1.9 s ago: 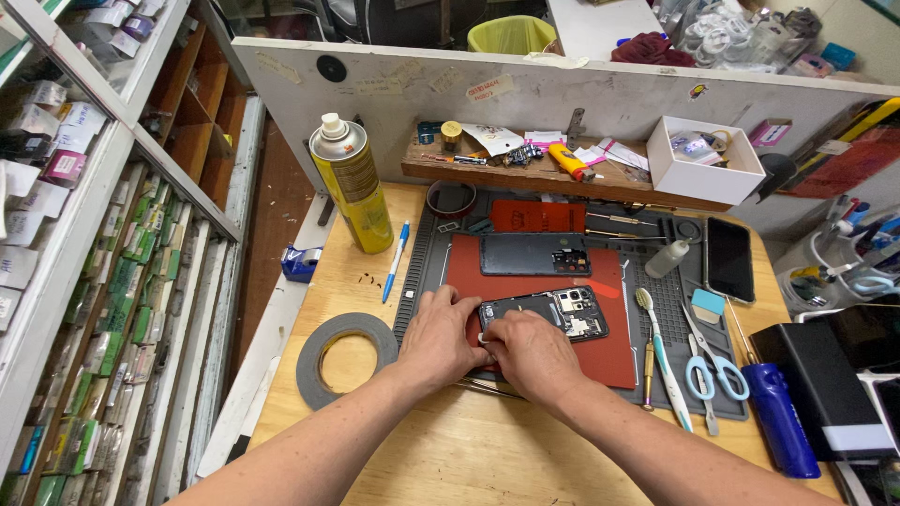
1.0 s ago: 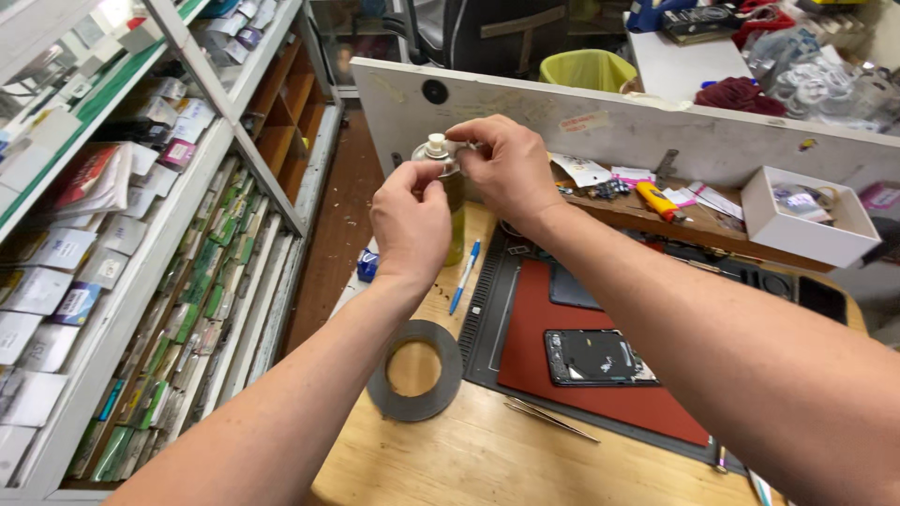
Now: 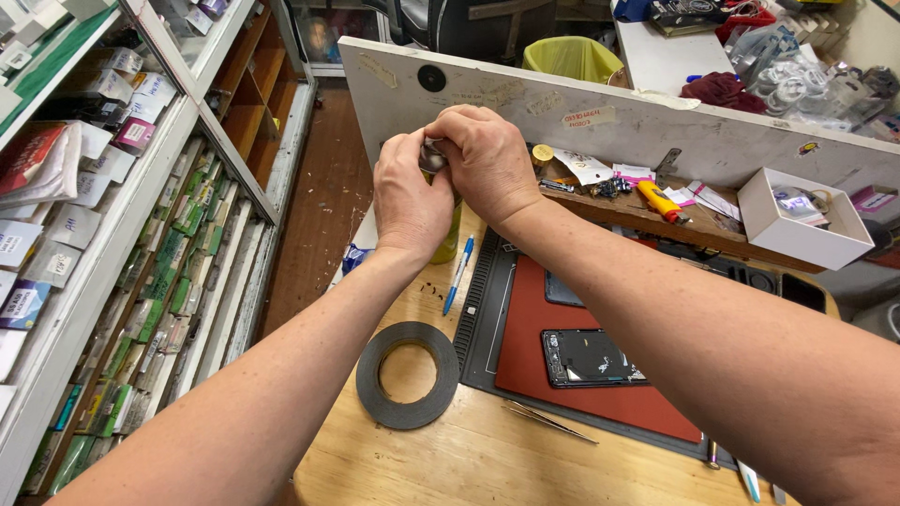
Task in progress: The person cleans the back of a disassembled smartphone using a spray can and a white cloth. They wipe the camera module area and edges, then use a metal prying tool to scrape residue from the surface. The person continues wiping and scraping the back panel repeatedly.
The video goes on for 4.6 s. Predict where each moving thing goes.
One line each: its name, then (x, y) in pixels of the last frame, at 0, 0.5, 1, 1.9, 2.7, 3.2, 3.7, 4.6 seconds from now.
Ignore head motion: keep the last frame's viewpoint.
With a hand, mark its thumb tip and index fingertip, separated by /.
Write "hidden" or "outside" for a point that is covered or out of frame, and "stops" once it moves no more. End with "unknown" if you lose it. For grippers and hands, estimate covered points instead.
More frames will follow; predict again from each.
disassembled smartphone: (598, 358) (598, 358) (608, 354) (611, 353) (605, 362) (615, 356) (612, 356) (610, 345)
small white cloth: (435, 159) (563, 245) (547, 359) (553, 362) (609, 377) (656, 372) stops
left hand: (444, 165)/(430, 136) (509, 317)/(502, 295) (559, 399)/(544, 333) (561, 395)/(547, 331) (566, 404)/(552, 330) (610, 397)/(611, 351) (609, 393)/(613, 350) (636, 429)/(653, 371)
right hand: (436, 140)/(432, 135) (562, 241)/(564, 231) (556, 366)/(556, 361) (558, 367)/(561, 365) (618, 379)/(618, 372) (661, 375)/(661, 369) (661, 380)/(659, 374) (664, 386)/(658, 372)

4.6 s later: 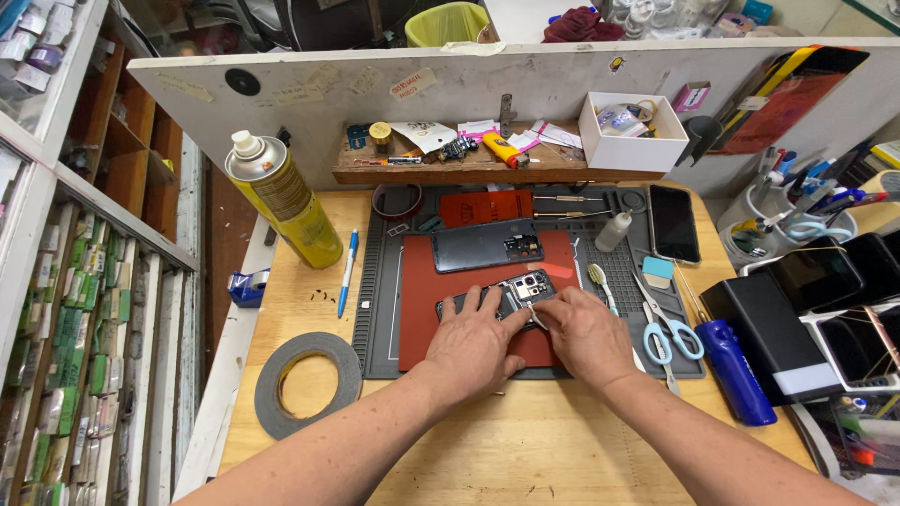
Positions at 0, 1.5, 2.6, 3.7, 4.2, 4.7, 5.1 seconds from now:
small white cloth: (536, 315) (529, 306) (535, 314) (535, 314) (536, 314) (538, 311) (583, 301)
right hand: (543, 321)/(538, 310) (542, 313)/(535, 309) (547, 318)/(544, 313) (542, 322)/(541, 316) (544, 324)/(541, 314) (545, 313)/(539, 308) (587, 299)/(586, 295)

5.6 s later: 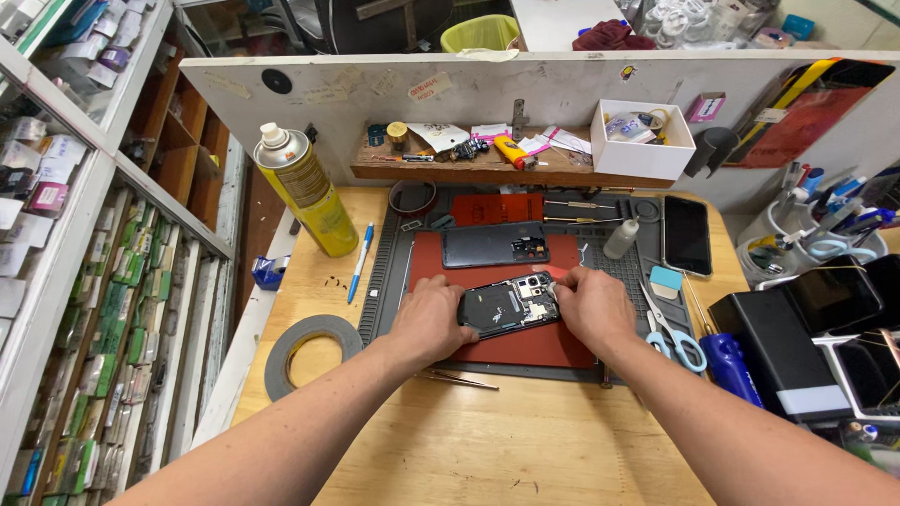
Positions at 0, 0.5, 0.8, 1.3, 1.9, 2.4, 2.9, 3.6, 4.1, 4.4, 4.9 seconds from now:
disassembled smartphone: (506, 306) (505, 305) (504, 301) (491, 301) (485, 305) (488, 304) stops
small white cloth: (555, 287) (550, 276) (564, 306) (552, 310) (521, 311) (524, 312) (522, 306) (535, 313) (539, 300) (525, 324) (526, 324)
right hand: (557, 287)/(562, 289) (552, 271)/(556, 271) (567, 303)/(572, 302) (554, 311)/(563, 312) (527, 315)/(526, 311) (527, 313)/(529, 312) (525, 311)/(528, 311) (538, 312)/(539, 306) (541, 303)/(542, 300) (531, 324)/(530, 320) (528, 319)/(529, 315)

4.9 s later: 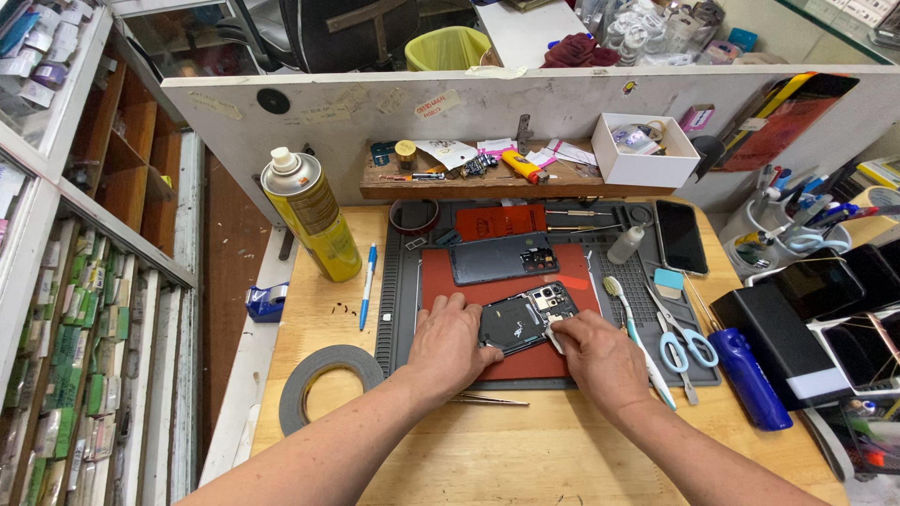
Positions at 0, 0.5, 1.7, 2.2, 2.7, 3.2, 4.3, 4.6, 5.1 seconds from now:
small white cloth: (554, 337) (559, 326) (551, 340) (569, 329) (580, 317) (573, 325) (459, 332) (469, 348) (457, 316)
left hand: (500, 358)/(477, 323) (501, 359)/(477, 322) (499, 360)/(477, 323) (501, 359)/(477, 323) (502, 360)/(478, 323) (493, 370)/(476, 319) (461, 364)/(447, 316) (463, 366)/(448, 338) (464, 370)/(448, 342)
right hand: (557, 332)/(555, 328) (567, 328)/(564, 324) (556, 341)/(555, 337) (571, 328)/(570, 323) (587, 314)/(586, 311) (577, 323)/(581, 318) (468, 324)/(473, 324) (475, 350)/(481, 349) (465, 311)/(460, 312)

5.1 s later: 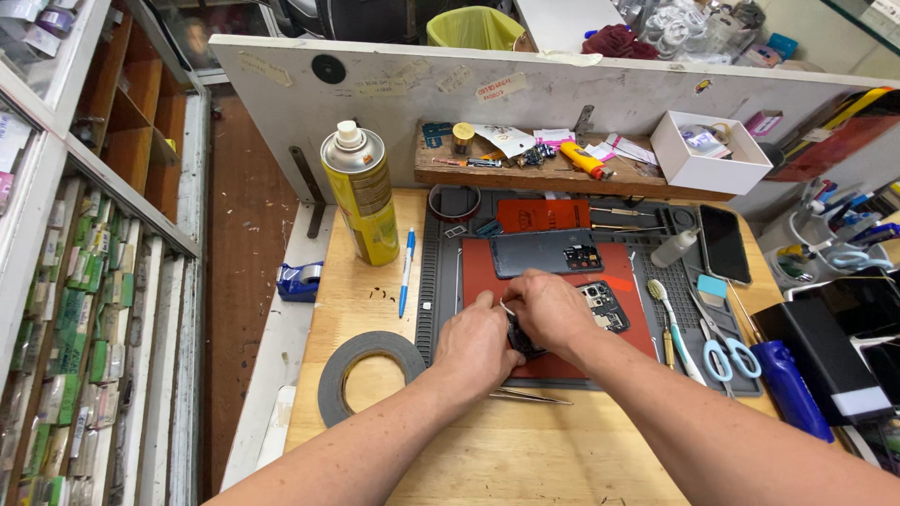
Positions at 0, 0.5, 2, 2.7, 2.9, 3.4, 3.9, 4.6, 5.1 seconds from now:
disassembled smartphone: (579, 312) (564, 321) (586, 319) (583, 317) (587, 321) (581, 308) (572, 296) stops
small white cloth: (506, 305) (580, 326) (553, 300) (585, 293) (552, 301) (687, 281) (695, 304) stops
flat metal prying tool: (719, 364) (719, 364) (719, 364) (719, 364) (719, 364) (719, 364) (719, 364) (743, 319) (693, 260)
left hand: (518, 362)/(502, 332) (537, 350)/(502, 319) (550, 308)/(547, 315) (549, 310)/(541, 316) (551, 311)/(544, 318) (549, 306)/(546, 306) stops
right hand: (516, 301)/(509, 301) (584, 321)/(588, 319) (558, 296)/(548, 290) (587, 291)/(579, 288) (554, 297)/(545, 293) (690, 280)/(680, 271) (713, 304)/(716, 308) (746, 355)/(751, 357) (662, 267)/(659, 263)

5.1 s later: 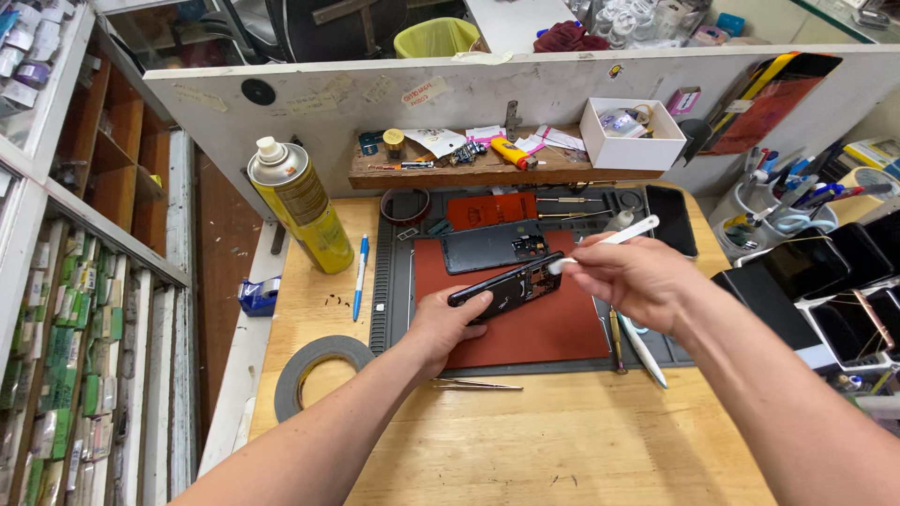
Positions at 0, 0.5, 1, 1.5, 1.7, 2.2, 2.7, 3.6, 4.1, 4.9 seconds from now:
disassembled smartphone: (508, 290) (500, 293) (500, 293) (500, 293) (487, 296) (475, 295) (469, 295) (467, 297) (464, 297) (474, 289)
flat metal prying tool: (609, 242) (542, 246) (542, 252) (542, 252) (514, 259) (501, 257) (496, 260) (495, 266) (490, 267) (484, 266)
right hand: (585, 251)/(584, 248) (530, 255)/(531, 259) (527, 257)/(533, 258) (522, 258)/(522, 261) (506, 264)/(507, 267) (491, 267)/(494, 269) (487, 270)/(489, 271) stops

